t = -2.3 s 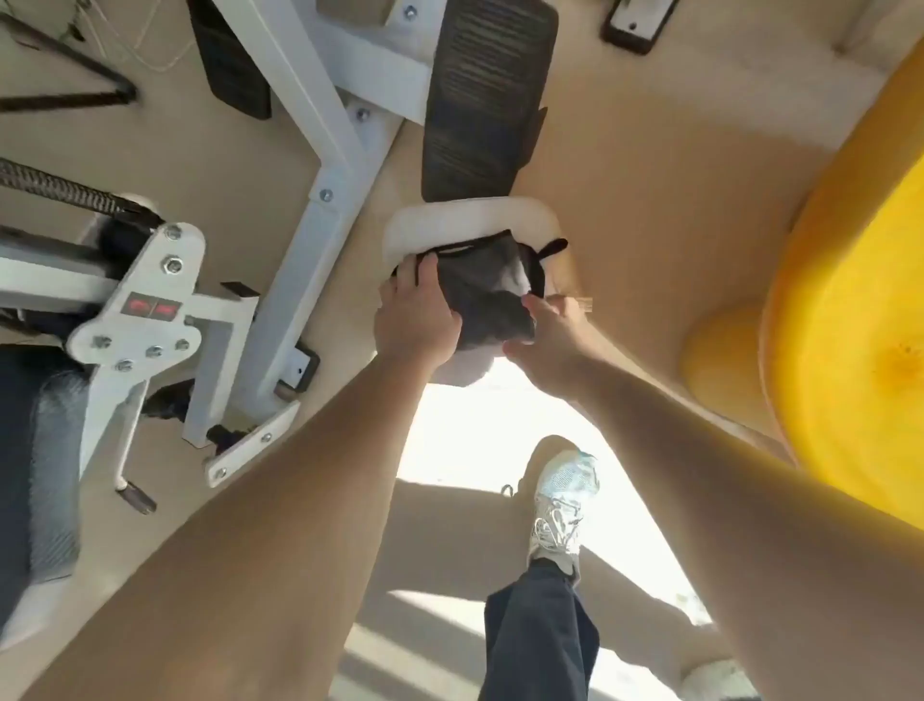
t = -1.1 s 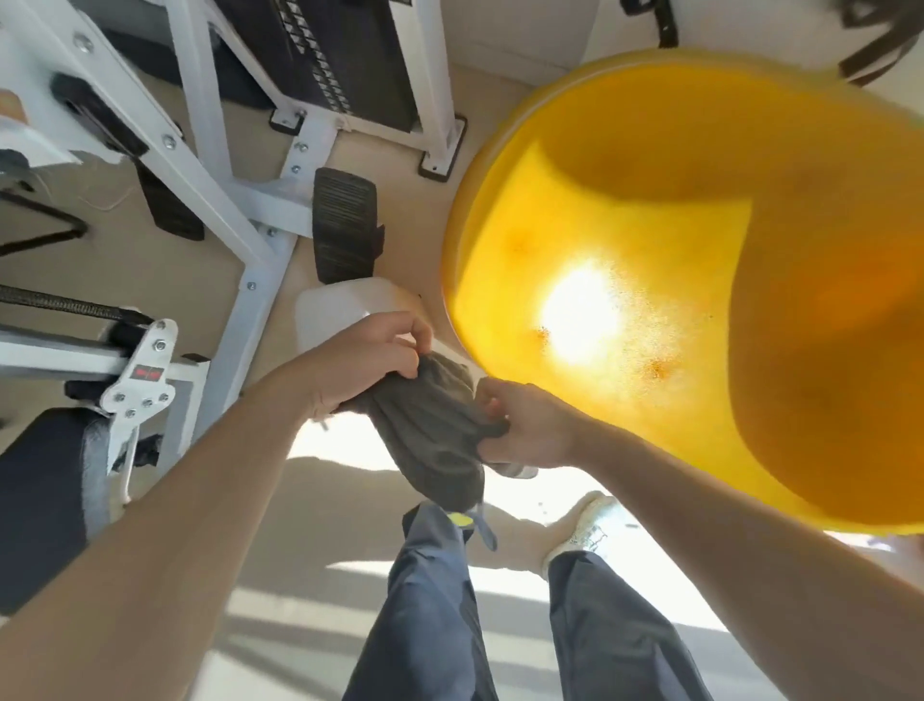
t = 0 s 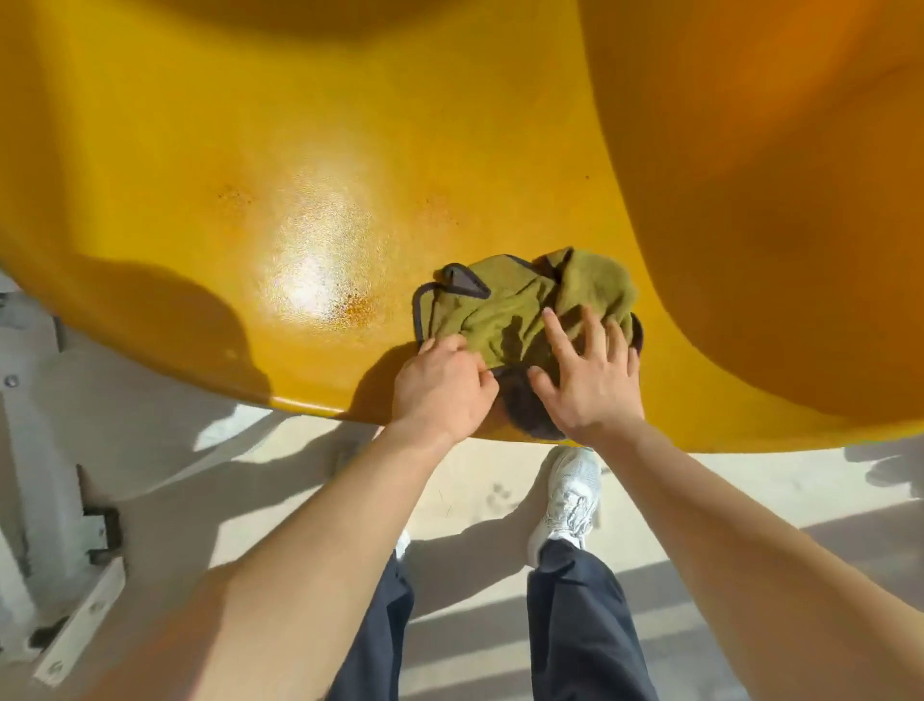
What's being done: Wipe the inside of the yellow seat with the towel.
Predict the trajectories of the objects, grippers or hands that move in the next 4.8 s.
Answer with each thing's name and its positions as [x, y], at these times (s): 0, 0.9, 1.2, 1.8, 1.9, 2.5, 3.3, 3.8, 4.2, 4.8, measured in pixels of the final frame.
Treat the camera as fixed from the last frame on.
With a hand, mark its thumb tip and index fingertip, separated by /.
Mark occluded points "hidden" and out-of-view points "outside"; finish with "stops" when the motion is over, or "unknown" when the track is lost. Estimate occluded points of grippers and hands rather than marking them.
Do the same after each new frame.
olive green and gray towel: [528, 325] [430, 313] [431, 314] [393, 234] [401, 276] [385, 304] [149, 161] [158, 139] [337, 235] [330, 276]
left hand: [490, 368]/[479, 360] [291, 371]/[301, 349] [280, 371]/[286, 336] [330, 288]/[324, 249] [330, 287]/[332, 256] [287, 303]/[299, 276] outside outside outside outside
right hand: [530, 369]/[545, 319] [413, 392]/[399, 347] [392, 399]/[385, 365] [351, 336]/[334, 291] [394, 370]/[370, 328] [391, 394]/[375, 342] [90, 137]/[127, 68] [69, 143]/[93, 68] [273, 231]/[313, 211] [290, 278]/[353, 253]

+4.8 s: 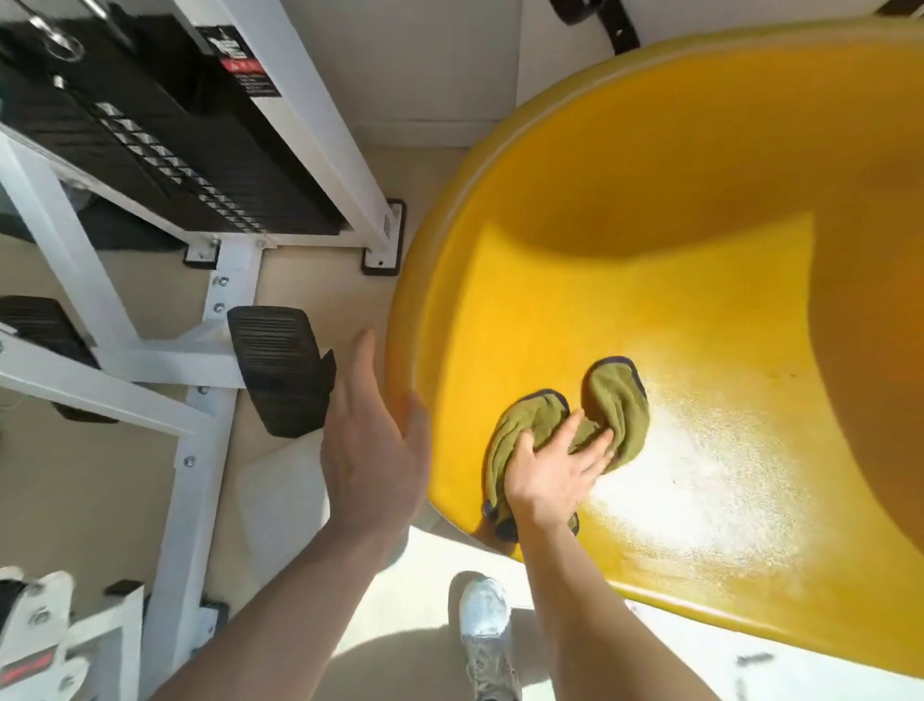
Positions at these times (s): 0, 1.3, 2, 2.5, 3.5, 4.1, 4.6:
olive green and gray towel: [566, 434] [601, 356] [585, 267] [539, 175] [731, 292] [772, 351] [814, 341]
left hand: [417, 384]/[368, 325] [585, 461]/[612, 427] [493, 251]/[503, 189] [511, 225]/[470, 162] [694, 335]/[697, 296] [734, 398]/[741, 383] [778, 380]/[777, 368]
right hand: [533, 432]/[585, 415] [615, 382]/[600, 343] [608, 239]/[621, 242] [558, 157]/[585, 149] [705, 347]/[718, 318] [766, 398]/[793, 385] [811, 386]/[840, 359]

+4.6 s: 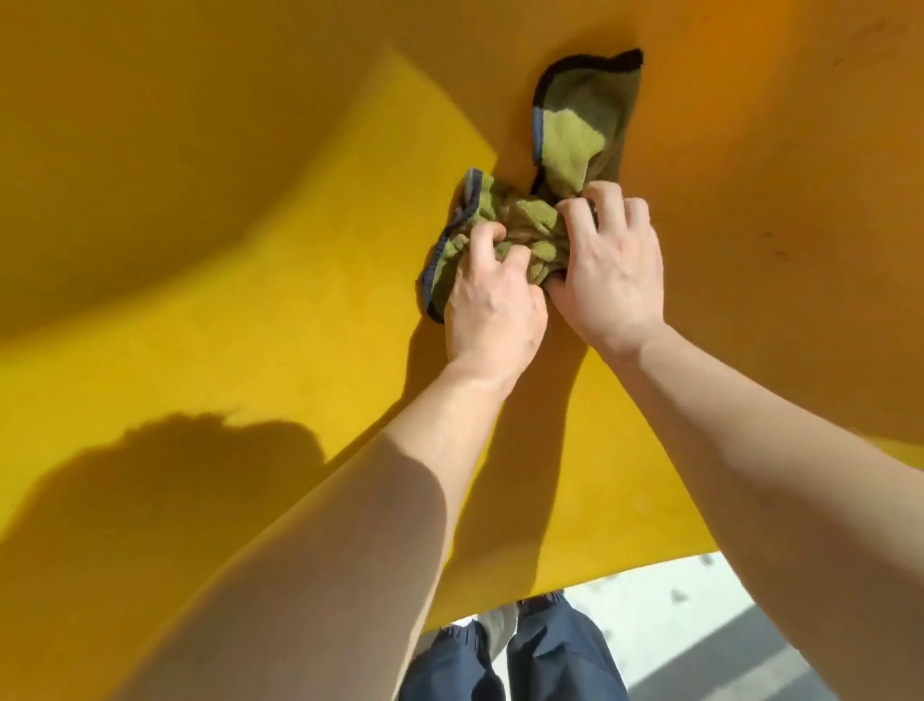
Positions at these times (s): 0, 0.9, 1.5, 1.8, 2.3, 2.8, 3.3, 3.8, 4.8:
olive green and gray towel: [537, 214] [520, 394] outside outside [457, 123] [383, 216] [541, 177] outside [796, 233]
left hand: [518, 287]/[518, 267] [483, 416]/[487, 444] [217, 26]/outside outside outside outside [575, 134]/[502, 166] outside [804, 333]/[837, 252]
right hand: [562, 269]/[577, 220] [551, 424]/[541, 354] outside [365, 103]/outside [444, 153]/[460, 52] [421, 259]/[387, 214] [508, 193]/[533, 84] outside outside

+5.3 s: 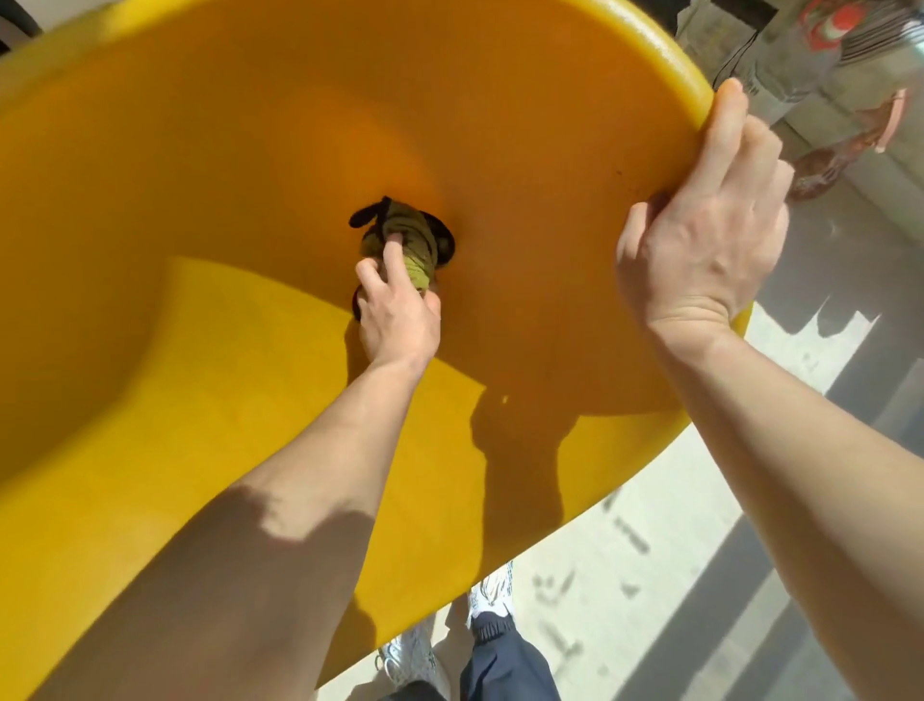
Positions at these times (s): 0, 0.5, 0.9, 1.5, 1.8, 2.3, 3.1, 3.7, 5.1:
olive green and gray towel: [407, 253] [463, 433] [325, 193] [458, 343] [519, 382] [602, 165] [586, 364] [480, 246] [419, 323]
left hand: [426, 294]/[392, 246] [432, 451]/[471, 439] [257, 250]/[286, 197] [473, 404]/[469, 348] [559, 376]/[503, 355] [635, 162]/[567, 132] [578, 431]/[596, 377] [472, 305]/[468, 252] [387, 360]/[409, 309]
right hand: [652, 198]/[747, 87] [506, 435]/[504, 403] [444, 429]/[446, 395] [543, 454]/[543, 433] [648, 376]/[682, 303] [704, 282]/[765, 213] [694, 279]/[779, 214] [656, 298]/[778, 249] [445, 372]/[461, 334]

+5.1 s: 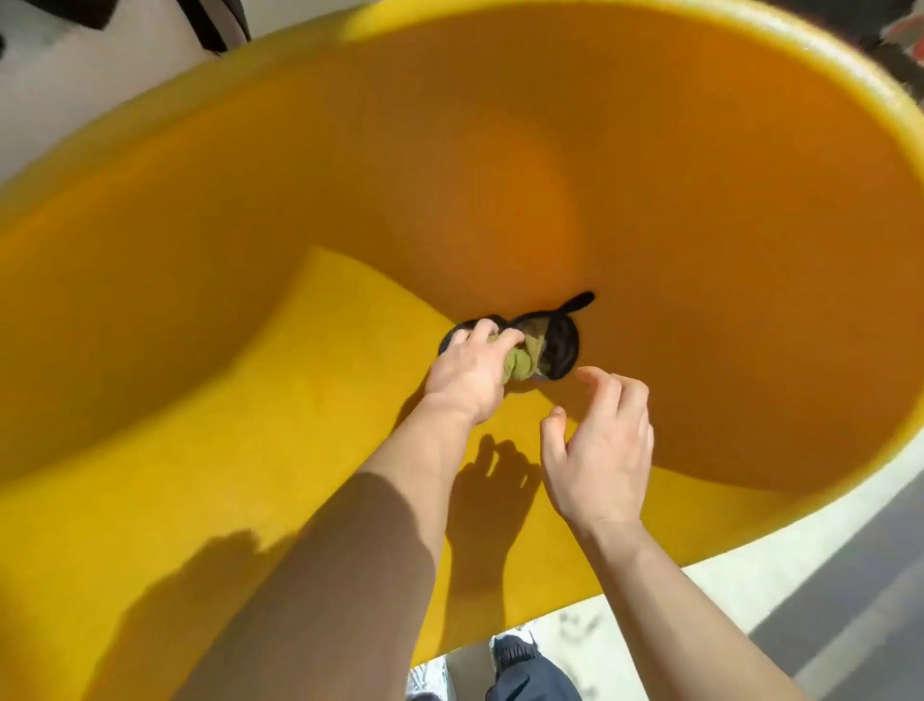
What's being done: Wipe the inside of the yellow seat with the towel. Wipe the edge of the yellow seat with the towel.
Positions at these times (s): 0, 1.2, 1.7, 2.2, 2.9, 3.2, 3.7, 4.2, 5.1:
olive green and gray towel: [523, 347] [697, 424] [262, 617] outside outside outside outside outside outside
left hand: [484, 378]/[514, 331] [479, 556]/[485, 544] [149, 666]/[159, 659] outside outside outside outside outside outside
right hand: [561, 409]/[583, 373] [641, 488]/[646, 430] [207, 655]/[242, 590] outside outside outside outside outside outside

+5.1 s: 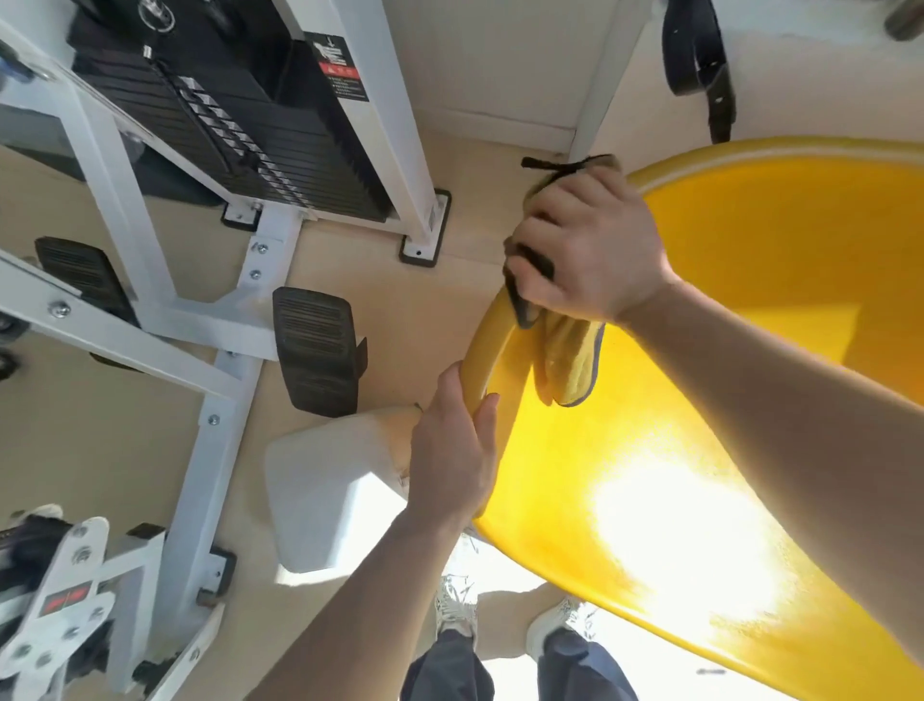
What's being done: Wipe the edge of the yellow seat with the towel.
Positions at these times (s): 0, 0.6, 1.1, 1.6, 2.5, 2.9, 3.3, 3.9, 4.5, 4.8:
olive green and gray towel: [566, 275] [644, 233] [704, 209] [728, 214] outside [923, 248] outside outside outside outside
left hand: [493, 393]/[465, 367] [498, 384]/[473, 372] [579, 241]/[557, 212] [611, 224]/[585, 200] [751, 161]/[766, 123] [829, 186]/[881, 115] outside outside outside outside
right hand: [511, 249]/[536, 238] [607, 166]/[618, 181] [676, 133]/[677, 156] [728, 112]/[719, 142] outside outside outside outside outside outside

